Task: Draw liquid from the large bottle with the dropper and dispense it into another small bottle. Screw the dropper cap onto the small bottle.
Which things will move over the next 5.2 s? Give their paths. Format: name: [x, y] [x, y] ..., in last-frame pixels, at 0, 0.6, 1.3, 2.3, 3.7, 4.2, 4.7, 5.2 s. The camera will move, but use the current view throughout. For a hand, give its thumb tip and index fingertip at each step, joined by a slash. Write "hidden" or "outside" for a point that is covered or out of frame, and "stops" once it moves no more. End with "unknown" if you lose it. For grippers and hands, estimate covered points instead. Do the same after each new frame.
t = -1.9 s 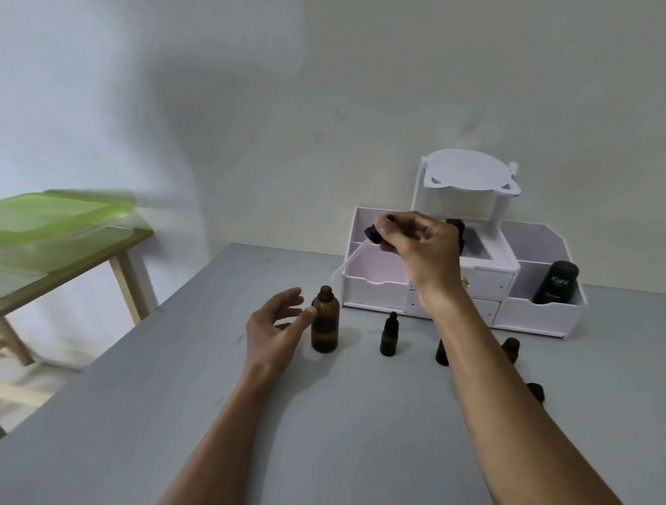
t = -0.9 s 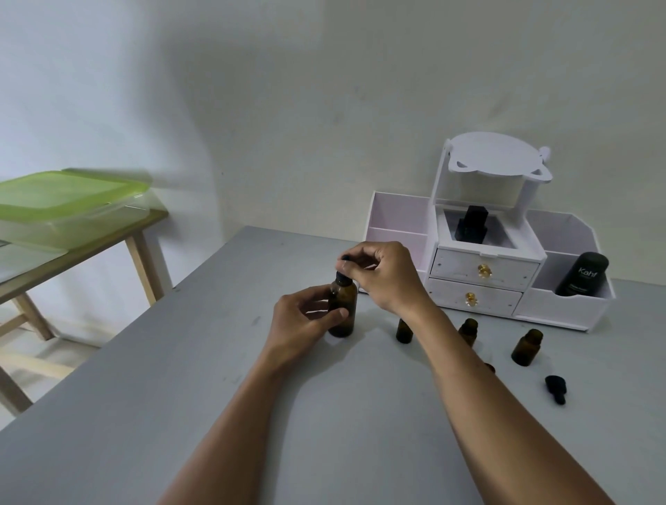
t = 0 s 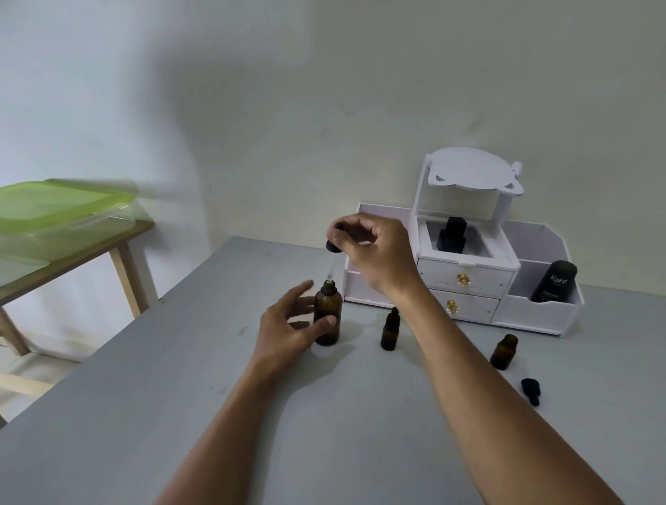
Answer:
large glass dropper with black cap: [334, 245] [464, 234] [473, 274] [468, 278] [340, 248] [328, 284] stops
small black dropper cap: [467, 377] [467, 377] [467, 377] [467, 377] [467, 377] [467, 377] [467, 377] [478, 302]
left hand: [332, 319]/[316, 283] [439, 325]/[431, 310] [458, 345]/[437, 319] [450, 346]/[446, 329] [326, 314]/[322, 294] [326, 309]/[308, 280] [426, 351]/[420, 318] [453, 348]/[432, 314]
right hand: [332, 231]/[330, 231] [467, 219]/[467, 210] [472, 259]/[473, 257] [464, 263]/[468, 263] [338, 236]/[340, 228] [340, 275]/[343, 256] [480, 382]/[446, 363] [471, 311]/[471, 294]

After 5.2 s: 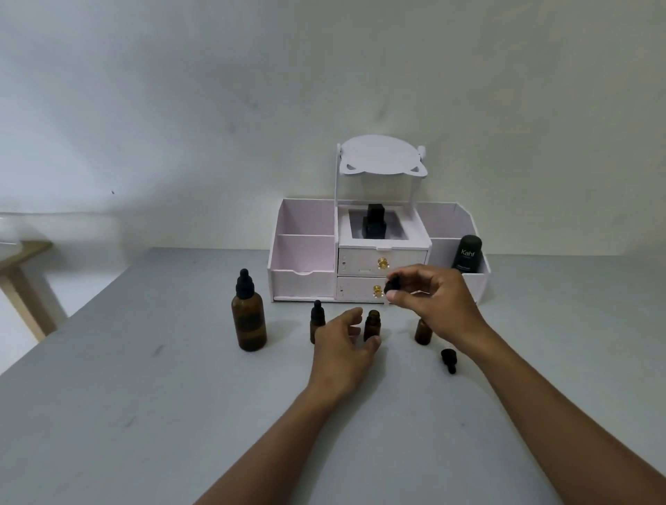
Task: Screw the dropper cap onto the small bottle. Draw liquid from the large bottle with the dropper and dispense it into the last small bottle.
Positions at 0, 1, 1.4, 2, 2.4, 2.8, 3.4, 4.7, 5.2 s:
large glass dropper with black cap: [245, 286] [245, 286] [245, 286] [245, 286] [245, 286] [245, 286] [245, 286] [246, 290] [241, 232]
small black dropper cap: [392, 284] [376, 312] stops
left hand: [378, 333]/[358, 302] [375, 331]/[374, 313] [375, 333]/[375, 314] [375, 333]/[374, 314] [374, 334]/[372, 313] [374, 335]/[373, 317] [275, 330]/[267, 313] [252, 324]/[241, 298] [253, 327]/[241, 298]
right hand: [388, 294]/[387, 278] [370, 310]/[369, 288] [373, 305]/[370, 294] [372, 303]/[370, 296] [371, 304]/[376, 303] [373, 305]/[374, 301] [304, 260]/[303, 249] [241, 273]/[240, 275] [234, 218]/[233, 216]

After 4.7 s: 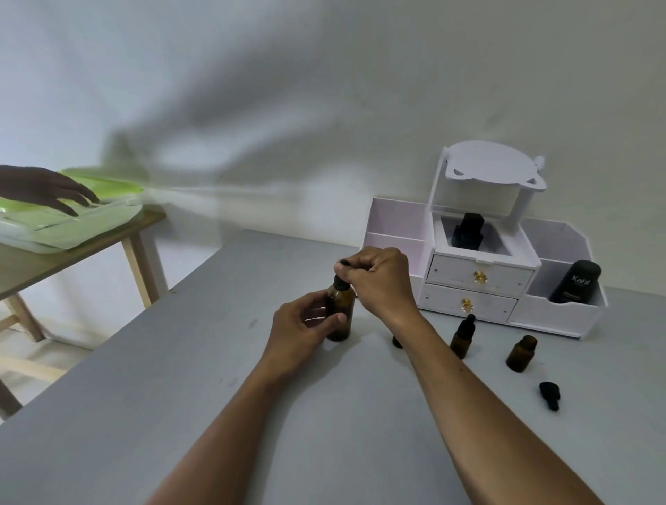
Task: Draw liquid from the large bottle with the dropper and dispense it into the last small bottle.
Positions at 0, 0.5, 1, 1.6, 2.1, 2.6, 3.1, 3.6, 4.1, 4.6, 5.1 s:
large glass dropper with black cap: [341, 281] [352, 225] [514, 204] [580, 276] [564, 287] [562, 290] [571, 271] [495, 223] [390, 230] [351, 250] [341, 281]
left hand: [342, 315]/[331, 288] [342, 318]/[333, 289] [394, 302]/[384, 281] [541, 366]/[501, 325] [535, 361]/[523, 336] [530, 359]/[528, 338] [537, 365]/[506, 325] [408, 307]/[406, 287] [342, 311]/[325, 279] [342, 314]/[338, 287] [342, 312]/[336, 285]
right hand: [340, 264]/[338, 266] [349, 211]/[347, 209] [517, 187]/[518, 180] [580, 263]/[578, 259] [564, 274]/[561, 270] [562, 277]/[564, 274] [570, 258]/[572, 258] [500, 206]/[503, 205] [394, 217]/[394, 215] [350, 239]/[349, 234] [335, 267]/[336, 265]

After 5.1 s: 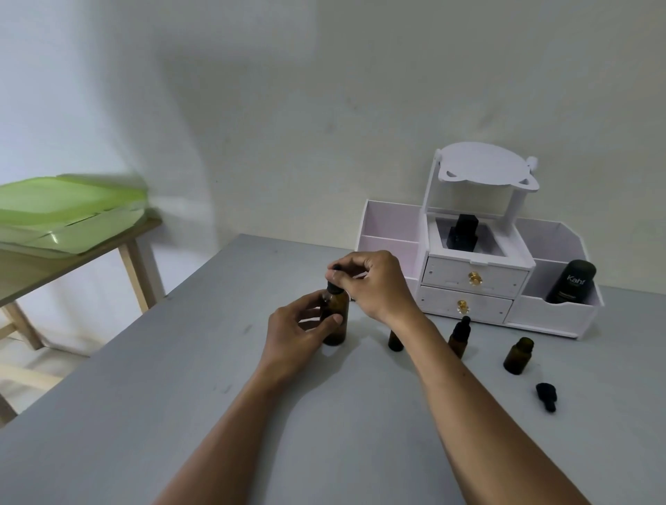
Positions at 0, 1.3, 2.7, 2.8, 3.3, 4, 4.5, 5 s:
large glass dropper with black cap: [335, 285] [378, 185] [561, 287] [559, 288] [554, 289] [561, 247] [411, 225] [364, 239]
left hand: [336, 317]/[330, 290] [330, 296]/[313, 271] [532, 363]/[513, 331] [525, 363]/[519, 338] [520, 365]/[517, 340] [483, 356]/[472, 321] [330, 299]/[313, 277] [334, 319]/[332, 296]
right hand: [329, 271]/[329, 269] [376, 164]/[375, 161] [557, 271]/[559, 270] [558, 273]/[557, 271] [551, 274]/[553, 272] [561, 228]/[568, 224] [416, 211]/[419, 210] [365, 225]/[366, 225]

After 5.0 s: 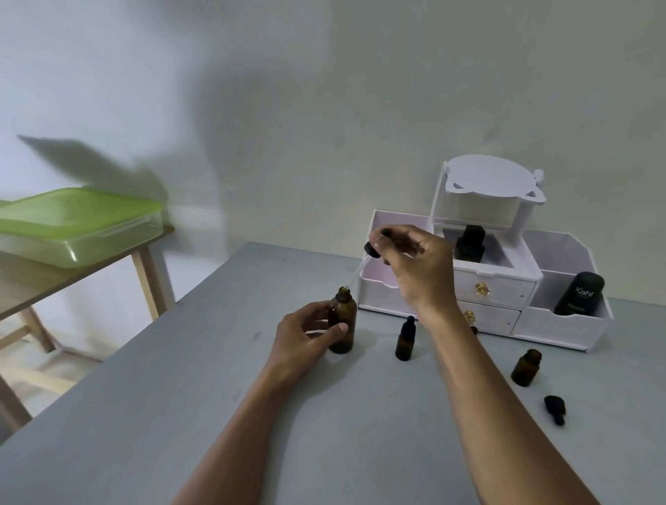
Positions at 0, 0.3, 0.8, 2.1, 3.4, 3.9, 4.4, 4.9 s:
large glass dropper with black cap: [373, 249] [344, 276] [344, 294] [462, 219] [566, 302] [566, 305] [594, 277] [451, 234]
left hand: [342, 328]/[340, 304] [343, 326]/[340, 304] [343, 325]/[338, 302] [392, 312]/[398, 292] [534, 377]/[531, 354] [535, 375]/[529, 350] [540, 400]/[515, 352] [353, 310]/[350, 293]
right hand: [374, 236]/[375, 236] [341, 263]/[339, 264] [339, 276]/[339, 279] [464, 201]/[462, 197] [562, 286]/[564, 288] [561, 288]/[564, 293] [589, 257]/[597, 259] [454, 217]/[457, 217]

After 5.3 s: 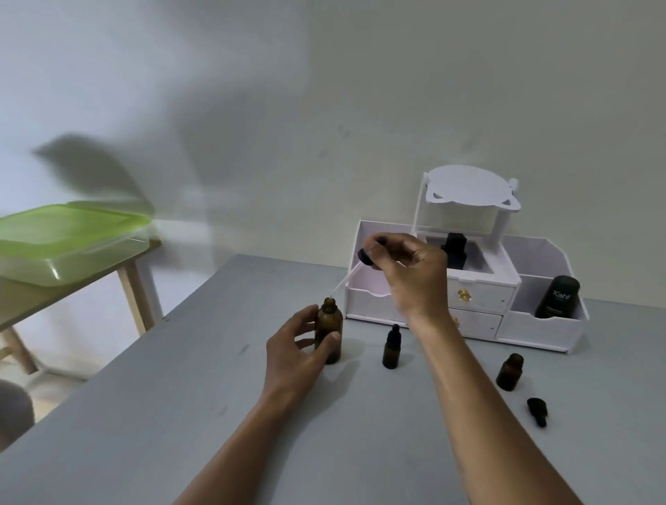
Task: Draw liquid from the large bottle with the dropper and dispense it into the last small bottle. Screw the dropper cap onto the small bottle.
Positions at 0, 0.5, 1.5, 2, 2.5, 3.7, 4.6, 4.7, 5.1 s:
large glass dropper with black cap: [366, 256] [332, 285] [328, 302] stops
small black dropper cap: [537, 409] [537, 409] [537, 409] [558, 391] [549, 342] [516, 357] stops
left hand: [335, 336]/[318, 305] [330, 334]/[321, 307] [453, 389]/[453, 367] [519, 384]/[495, 348] [516, 379]/[506, 353] [513, 379]/[518, 362] [516, 380]/[518, 361] [514, 380]/[519, 362] [515, 380]/[514, 358]
right hand: [370, 244]/[370, 242] [325, 273]/[328, 269] [539, 383]/[545, 372] [547, 393]/[564, 377] [536, 349]/[548, 336] [522, 352]/[523, 337] [523, 352]/[525, 338] [522, 354]/[520, 343] [521, 355]/[521, 343]

